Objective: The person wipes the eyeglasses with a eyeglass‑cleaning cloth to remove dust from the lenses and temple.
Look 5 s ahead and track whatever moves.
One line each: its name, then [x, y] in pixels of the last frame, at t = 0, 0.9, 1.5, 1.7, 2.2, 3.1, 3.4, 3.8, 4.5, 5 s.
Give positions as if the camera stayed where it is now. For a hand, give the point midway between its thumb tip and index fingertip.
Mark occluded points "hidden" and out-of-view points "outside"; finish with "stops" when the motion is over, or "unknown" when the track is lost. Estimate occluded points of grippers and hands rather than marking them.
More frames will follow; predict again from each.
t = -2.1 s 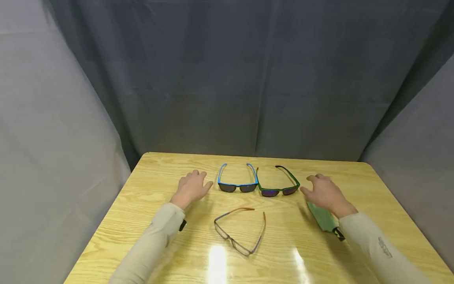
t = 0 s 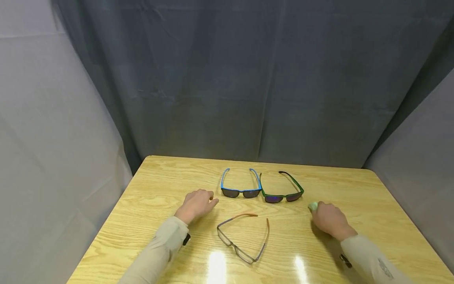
clear eyeglasses with brown temples: [234, 246] [234, 246] [234, 246] [234, 245] [241, 243] [255, 228] [257, 217] [258, 202] [259, 197] [261, 197]
light green cleaning cloth: [314, 207] [309, 211] [305, 213] [305, 214] [306, 215] [302, 213] [301, 213] [300, 209] [292, 201] [286, 195]
left hand: [222, 198] [230, 208] [228, 221] [228, 224] [230, 230] [241, 219] [244, 212] [244, 202] stops
right hand: [322, 211] [313, 201] [308, 204] [308, 204] [309, 205] [305, 203] [304, 202] [304, 197] [298, 197] [290, 194]

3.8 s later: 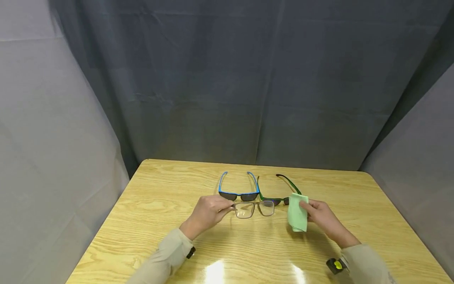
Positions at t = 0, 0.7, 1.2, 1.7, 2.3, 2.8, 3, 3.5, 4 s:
light green cleaning cloth: [297, 212] [290, 203] [283, 198] [275, 196] [278, 209] [280, 206] [278, 207] [275, 201] [273, 198]
left hand: [242, 206] [242, 204] [245, 204] [246, 203] [248, 206] [246, 201] [245, 199] [245, 197] [245, 195]
right hand: [302, 200] [295, 200] [287, 197] [281, 197] [278, 202] [281, 202] [279, 203] [283, 202] [277, 202]

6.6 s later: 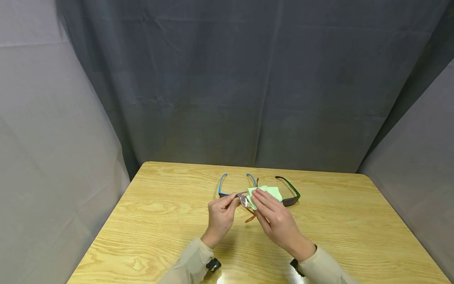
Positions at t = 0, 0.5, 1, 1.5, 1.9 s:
light green cleaning cloth: [265, 196] [262, 197] [260, 200] [259, 204] hidden
right hand: [259, 202] [259, 203] [259, 205] [259, 211] unknown

